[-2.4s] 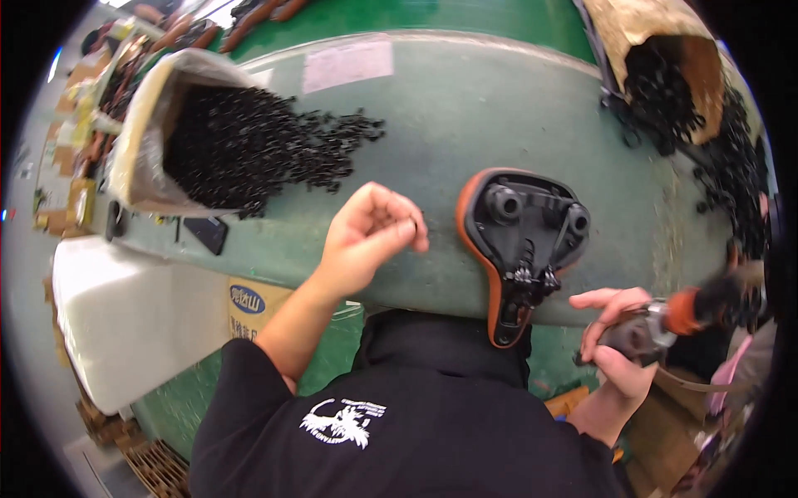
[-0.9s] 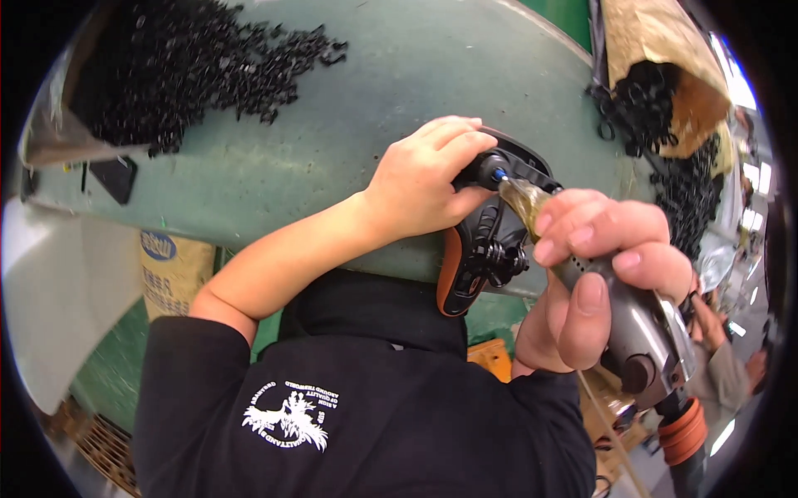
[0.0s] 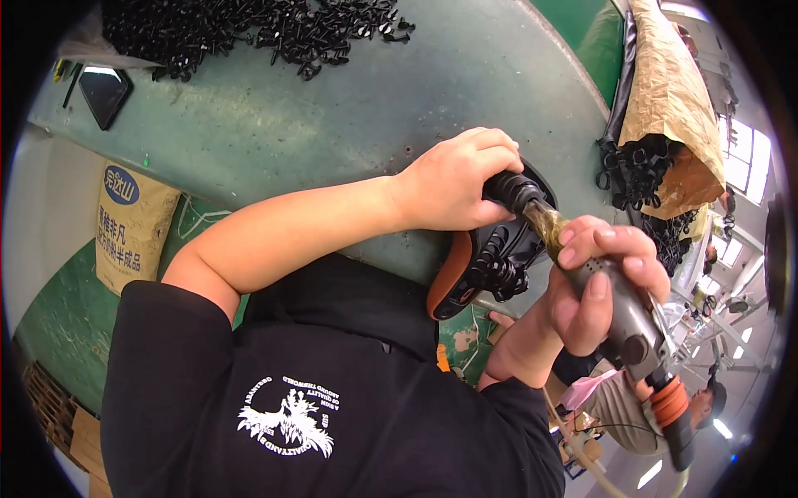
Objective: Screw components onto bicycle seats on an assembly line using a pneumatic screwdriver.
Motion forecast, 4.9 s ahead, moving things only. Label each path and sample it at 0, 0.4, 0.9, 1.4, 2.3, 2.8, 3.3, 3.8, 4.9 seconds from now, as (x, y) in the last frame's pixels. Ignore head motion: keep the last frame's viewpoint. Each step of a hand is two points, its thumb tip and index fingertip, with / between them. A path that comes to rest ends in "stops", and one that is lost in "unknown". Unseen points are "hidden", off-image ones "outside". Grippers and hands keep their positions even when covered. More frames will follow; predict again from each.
pneumatic screwdriver: (614, 303) (621, 275) (625, 374) (627, 389) (642, 402) (643, 368) (636, 318) (638, 319) (566, 272)
brown and black bicycle seat: (493, 239) (489, 241) (523, 247) (575, 276) (555, 272) (516, 250) (506, 243) (502, 237) hidden
left hand: (502, 204)/(515, 173) (505, 201)/(513, 173) (472, 226)/(477, 192) (442, 53)/(438, 49) (526, 244)/(578, 210) (506, 206)/(528, 194) (513, 220)/(534, 204) (512, 214)/(536, 199) (372, 38)/outside
right hand: (598, 275)/(648, 260) (593, 235)/(623, 230) (602, 366)/(646, 348) (619, 400)/(644, 387) (623, 416)/(650, 405) (626, 362)/(657, 352) (616, 282)/(637, 276) (624, 291)/(660, 272) (539, 241)/(565, 232)

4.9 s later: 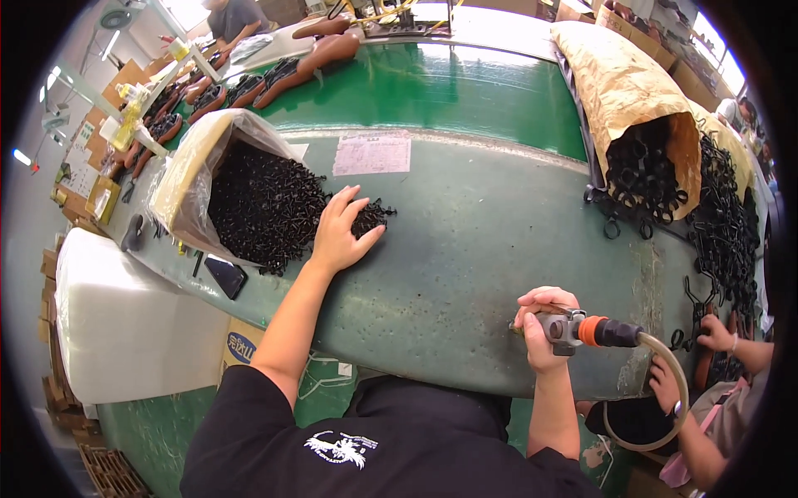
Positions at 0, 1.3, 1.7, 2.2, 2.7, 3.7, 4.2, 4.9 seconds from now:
pneumatic screwdriver: (564, 329) (536, 334) (557, 326) (564, 340) (573, 469) (608, 326) (564, 376) (599, 394)
brown and black bicycle seat: (717, 349) (717, 349) (717, 349) (717, 349) (717, 349) (597, 293) (516, 326) (507, 336)
left hand: (377, 230)/(365, 202) (367, 221)/(357, 207) (389, 237)/(389, 229) (394, 256)/(396, 255) (452, 377)/(467, 369) (425, 323)/(432, 313) (482, 325)/(491, 269) (481, 319)/(485, 285)
right hand: (528, 317)/(540, 297) (505, 319)/(518, 300) (518, 311)/(540, 297) (527, 326)/(545, 318) (531, 463)/(561, 446) (587, 317)/(592, 310) (529, 400)/(536, 381) (609, 423)/(635, 380)

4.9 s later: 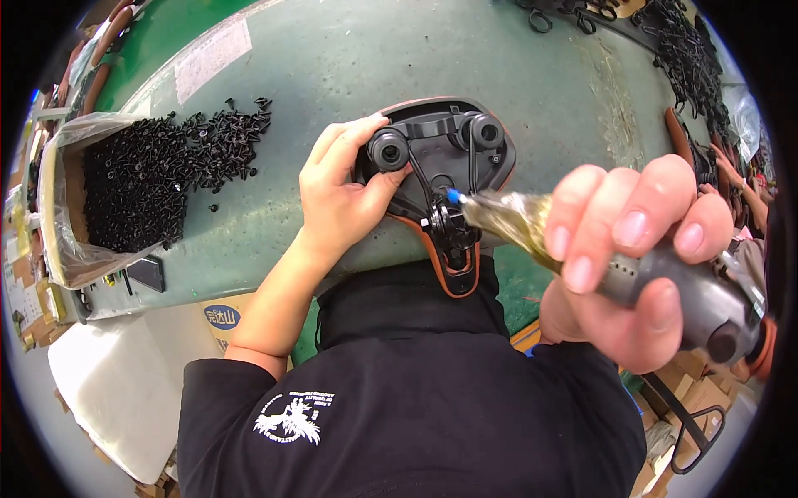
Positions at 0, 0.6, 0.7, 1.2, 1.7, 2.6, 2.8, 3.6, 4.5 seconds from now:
pneumatic screwdriver: (636, 276) (413, 252) (397, 241) (357, 224) (560, 250) (646, 336) (652, 340) (631, 252) (634, 260)
brown and black bicycle seat: (443, 181) (445, 185) (444, 186) (432, 188) (420, 179) (420, 179) (420, 179) (417, 204) (392, 206)
small black screw: hidden hidden hidden hidden hidden (449, 241) (447, 241) (448, 144) hidden
left hand: (401, 170)/(384, 124) (405, 170)/(390, 131) (411, 169)/(393, 129) (399, 178)/(373, 143) (221, 210)/(215, 206) (437, 251)/(452, 230) (440, 249)/(455, 232) (420, 172)/(452, 139) (409, 171)/(422, 131)
right hand: (662, 335)/(705, 254) (390, 241)/(402, 189) (381, 238)/(390, 195) (365, 223)/(300, 153) (586, 301)/(623, 217) (622, 395)/(681, 353) (624, 401)/(682, 363) (583, 249)/(631, 184) (594, 244)/(638, 171)

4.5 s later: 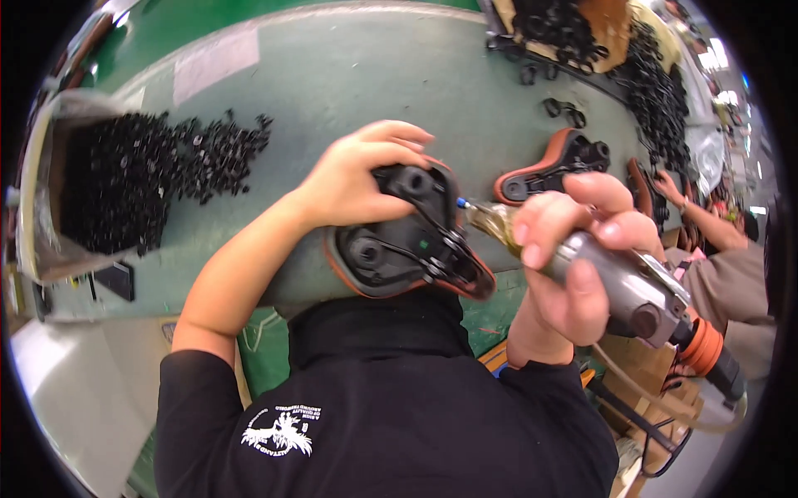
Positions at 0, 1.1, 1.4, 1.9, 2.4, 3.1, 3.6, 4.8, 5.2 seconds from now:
pneumatic screwdriver: (605, 276) (535, 203) (485, 287) (608, 322) (587, 336) (555, 272) (449, 262) (598, 331) (623, 331)
brown and black bicycle seat: (401, 234) (191, 15) stops
brown and black bicycle seat: (555, 168) (505, 167) (424, 215) (434, 215) (434, 215) (435, 217) (439, 224) (418, 205) (418, 205)
small black screw: hidden hidden hidden (358, 198) (414, 268) (406, 192) hidden hidden hidden
small black screw: hidden hidden hidden hidden hidden hidden hidden (452, 269) (529, 238)
left hand: (404, 204)/(421, 169) (272, 136)/(270, 128) (267, 136)/(254, 138) (340, 195)/(366, 179) (403, 274)/(428, 267) (410, 195)/(400, 163) (416, 192)/(400, 164) (442, 281)/(459, 264) (457, 262)/(477, 216)
right hand: (575, 268)/(610, 218) (495, 215)/(500, 200) (470, 311)/(463, 290) (615, 350)/(643, 300) (575, 369)/(613, 321) (535, 274)/(572, 218) (387, 226)/(401, 210) (604, 397)/(653, 359) (607, 379)/(649, 351)

